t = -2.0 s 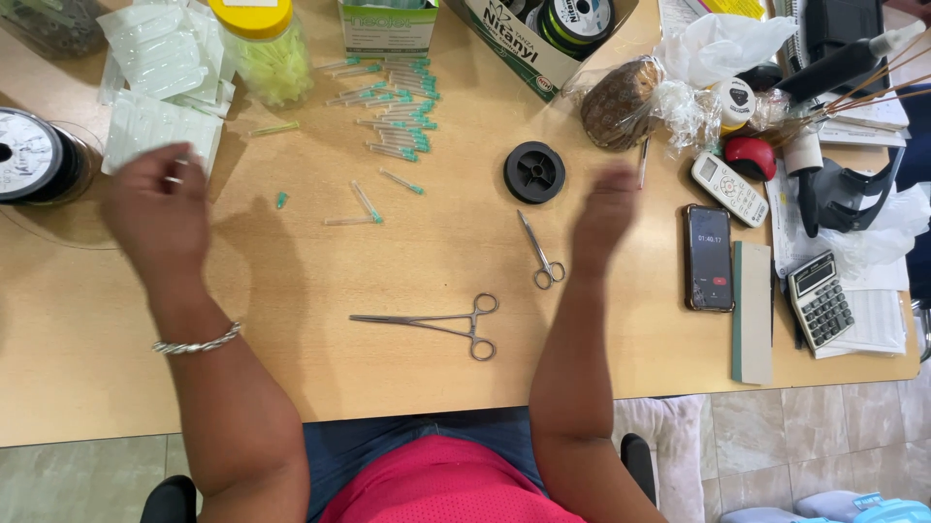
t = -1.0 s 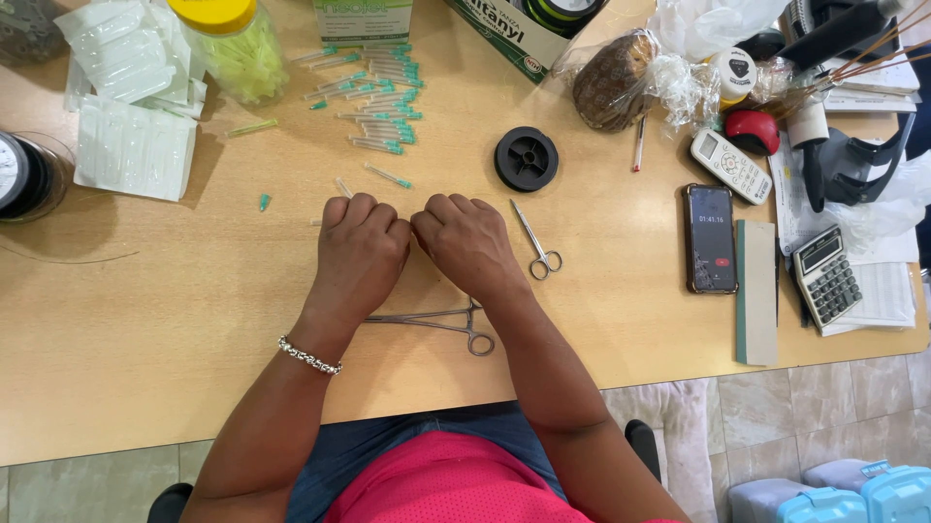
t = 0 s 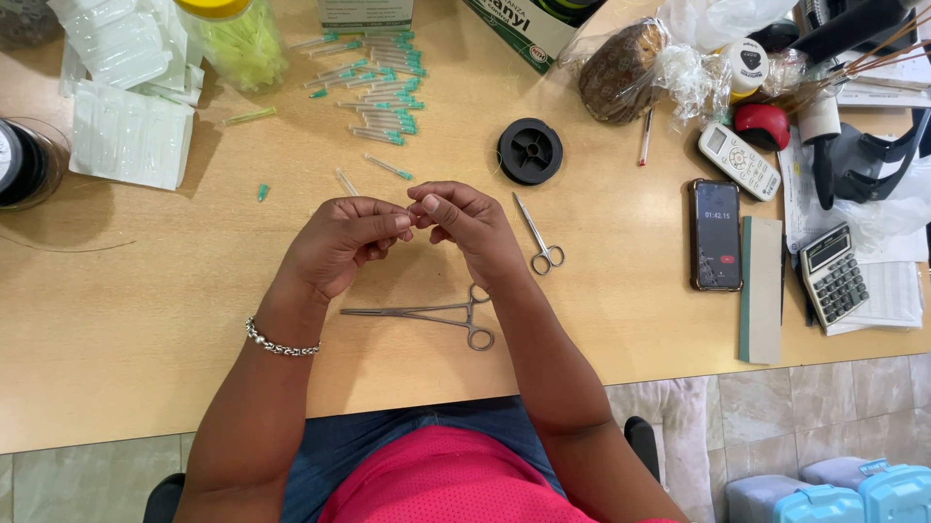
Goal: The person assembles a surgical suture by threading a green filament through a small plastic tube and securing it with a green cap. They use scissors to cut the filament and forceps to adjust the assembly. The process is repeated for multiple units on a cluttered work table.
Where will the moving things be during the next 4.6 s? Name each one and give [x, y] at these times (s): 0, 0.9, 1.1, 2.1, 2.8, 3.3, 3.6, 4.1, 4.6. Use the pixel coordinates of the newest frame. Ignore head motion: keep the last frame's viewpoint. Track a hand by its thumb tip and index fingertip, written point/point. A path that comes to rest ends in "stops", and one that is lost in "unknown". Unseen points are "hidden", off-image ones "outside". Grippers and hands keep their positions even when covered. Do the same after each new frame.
thin green suture filament with needle: [413, 218] [417, 222] [418, 223] [417, 224] [417, 223] [417, 224] [419, 226] [419, 230] [440, 234]
left hand: [406, 224]/[409, 219] [417, 236]/[416, 228] [416, 236]/[416, 228] [418, 236]/[416, 231] [417, 236]/[415, 230] [418, 237]/[417, 230] [421, 239]/[417, 232] [420, 241]/[417, 234] [431, 230]/[431, 224]
right hand: [428, 198]/[418, 194] [422, 205]/[425, 209] [421, 207]/[425, 211] [420, 207]/[425, 210] [421, 204]/[424, 207] [419, 209]/[426, 213] [418, 213]/[424, 215] [420, 217]/[426, 219] [544, 262]/[549, 251]

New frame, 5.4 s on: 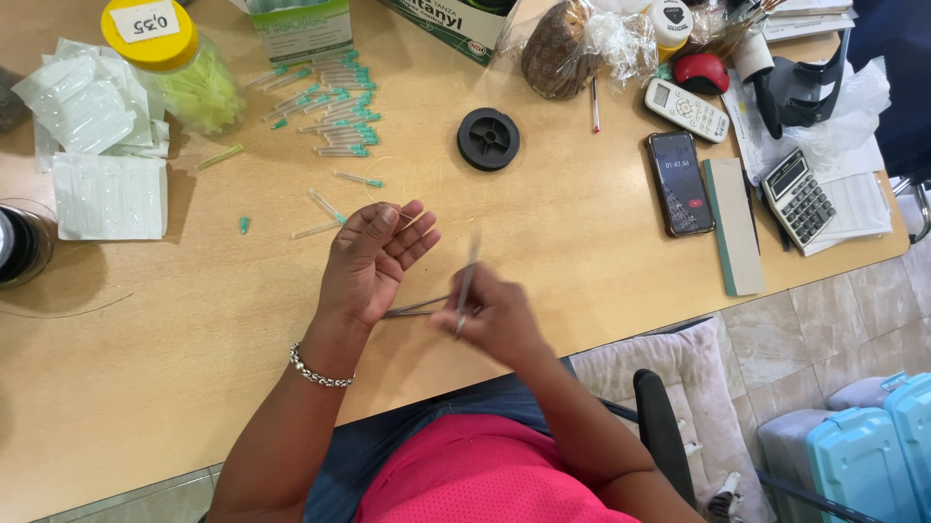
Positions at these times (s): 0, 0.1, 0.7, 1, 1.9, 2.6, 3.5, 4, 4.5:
small steel scissors: [465, 291] [434, 302] [429, 277] [429, 276] [552, 237] [539, 222] stops
thin green suture filament with needle: [415, 219] [417, 223] [422, 221] [422, 221] [383, 209] [394, 222] stops
left hand: [394, 211]/[397, 211] [400, 214]/[402, 214] [406, 217]/[405, 219] [408, 217]/[407, 220] [370, 204]/[370, 202] [384, 214]/[384, 211] [398, 227]/[398, 224] stops
right hand: [435, 317]/[459, 293] [407, 341]/[430, 312] [403, 313]/[421, 294] [400, 307]/[422, 293] [535, 275]/[575, 227] [462, 215]/[461, 214] [389, 201]/[394, 207] [392, 198]/[395, 204] [396, 194]/[389, 196]

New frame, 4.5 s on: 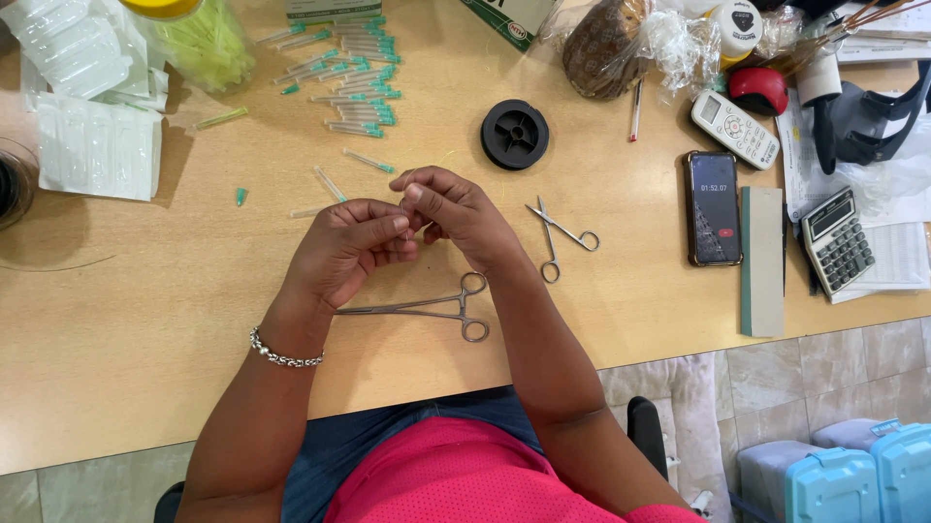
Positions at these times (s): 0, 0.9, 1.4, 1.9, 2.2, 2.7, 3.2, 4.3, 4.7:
long steel forceps: [419, 308] [421, 316] [438, 304] [382, 212] [396, 213] stops
thin green suture filament with needle: [406, 212] [368, 195] [357, 183] [368, 187] [381, 188] [377, 194] stops
left hand: [404, 222]/[406, 217] [362, 194]/[367, 188] [349, 188]/[354, 182] [359, 186]/[362, 182] [375, 190]/[377, 189] [375, 197]/[373, 194] [368, 200]/[366, 195] stops
right hand: [409, 187]/[401, 188] [479, 345]/[464, 303] [456, 377]/[470, 328] [451, 275]/[390, 280] [470, 269]/[405, 280] [482, 262]/[412, 285] [482, 261]/[428, 286] [485, 262]/[426, 291] [467, 269]/[433, 291]

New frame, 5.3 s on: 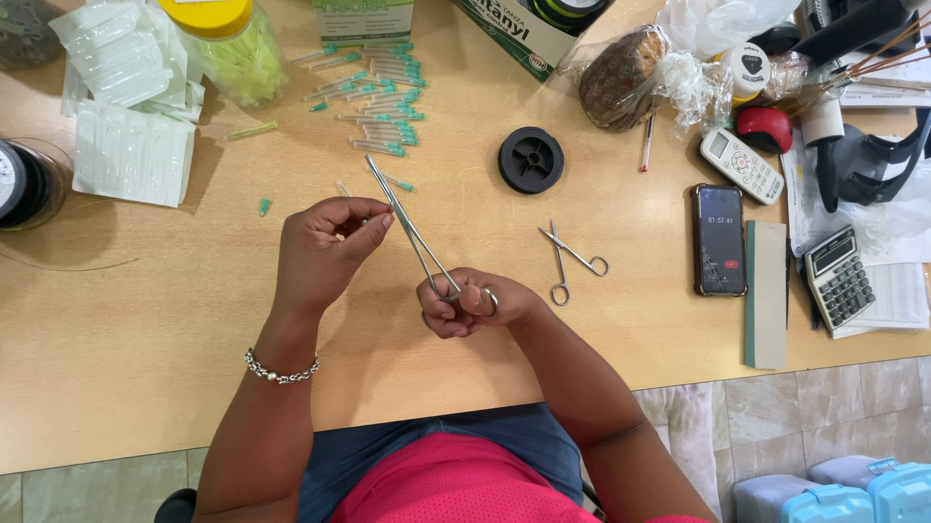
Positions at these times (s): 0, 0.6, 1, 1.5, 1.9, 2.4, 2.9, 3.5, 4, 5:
thin green suture filament with needle: [394, 214] [372, 200] [403, 217] [398, 214] [396, 214] [391, 213] stops
left hand: [392, 220]/[389, 213] [370, 199]/[374, 196] [399, 217]/[402, 214] [392, 215]/[394, 213] [391, 216]/[392, 214] [386, 214]/[386, 212] [390, 218]/[391, 212] [385, 217]/[386, 212] [384, 216]/[383, 212] [385, 224]/[387, 216]
right hand: [479, 291]/[448, 317] [485, 309]/[416, 320] [499, 286]/[419, 316] [504, 273]/[440, 318] [502, 274]/[442, 319] [483, 282]/[448, 315] [495, 276]/[440, 319] [483, 279]/[448, 317] [477, 279]/[449, 316] [496, 274]/[450, 320]

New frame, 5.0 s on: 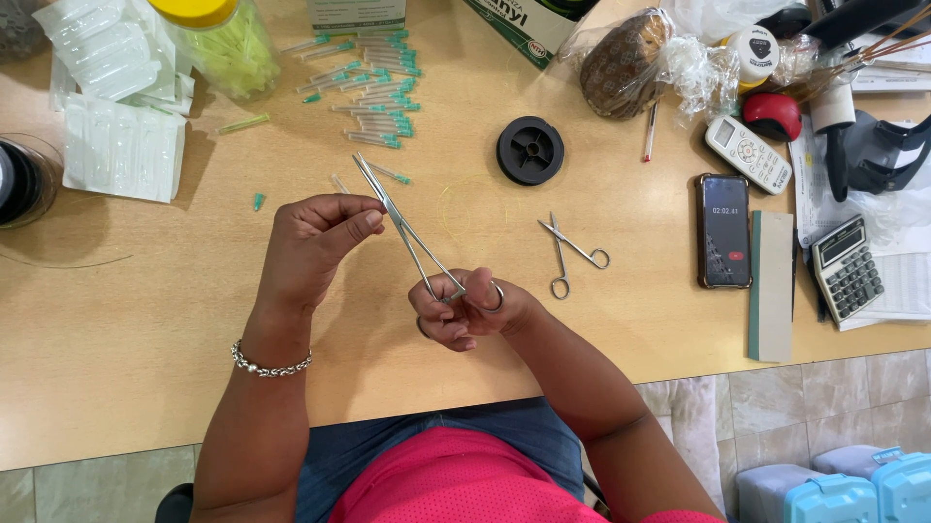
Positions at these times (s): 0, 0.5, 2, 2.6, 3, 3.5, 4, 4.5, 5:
long steel forceps: [407, 235] [407, 236] [455, 302] [441, 300] stops
thin green suture filament with needle: [386, 214] [385, 214] [363, 218] [388, 224] [405, 227] [400, 226] [394, 224] [378, 222] [377, 224]
left hand: [379, 217]/[381, 210] [380, 219]/[380, 211] [361, 212]/[361, 199] [386, 230]/[386, 221] [403, 239]/[400, 235] [393, 243]/[399, 229] [383, 222]/[388, 203] [364, 212]/[367, 187] [361, 213]/[367, 189]
right hand: [492, 268]/[447, 314] [495, 268]/[450, 316] [503, 337]/[496, 298] [393, 215]/[386, 211] [413, 210]/[408, 213] [405, 210]/[400, 210] [400, 230]/[396, 231] [392, 236]/[386, 242] [396, 233]/[387, 235]

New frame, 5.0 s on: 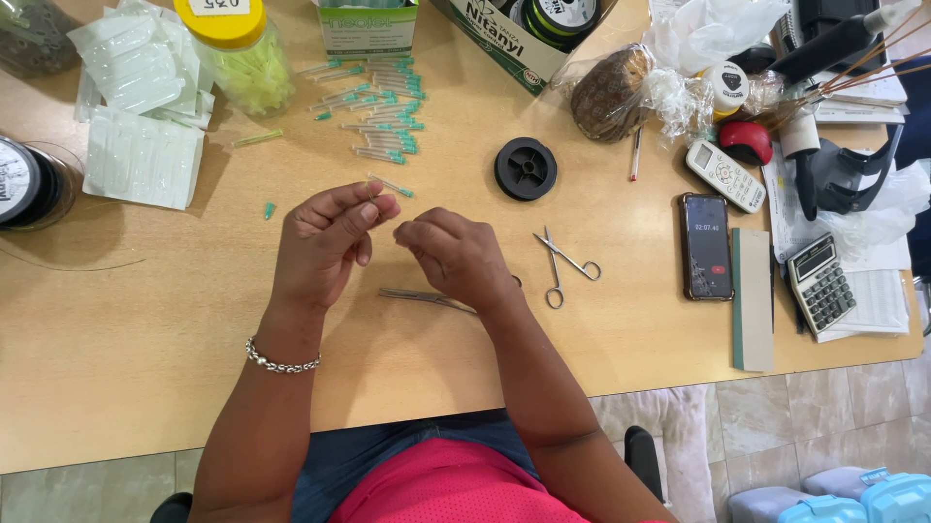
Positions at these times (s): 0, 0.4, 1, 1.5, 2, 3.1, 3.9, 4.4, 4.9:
thin green suture filament with needle: [393, 224] [427, 230] [415, 225] [420, 225] [416, 226] [404, 219] [411, 251] [410, 253] [408, 245]
left hand: [378, 213]/[384, 191] [407, 250]/[419, 236] [396, 239]/[405, 221] [406, 240]/[414, 225] [409, 237]/[418, 227] [404, 224]/[408, 217] [407, 258]/[412, 251] [408, 258]/[400, 223] [406, 249]/[398, 215]
right hand: [410, 232]/[402, 233] [432, 213]/[423, 216] [424, 219]/[418, 219] [426, 216]/[419, 215] [422, 218]/[418, 220] [417, 227]/[410, 223] [411, 264]/[418, 225] [411, 263]/[409, 239] [409, 244]/[402, 235]

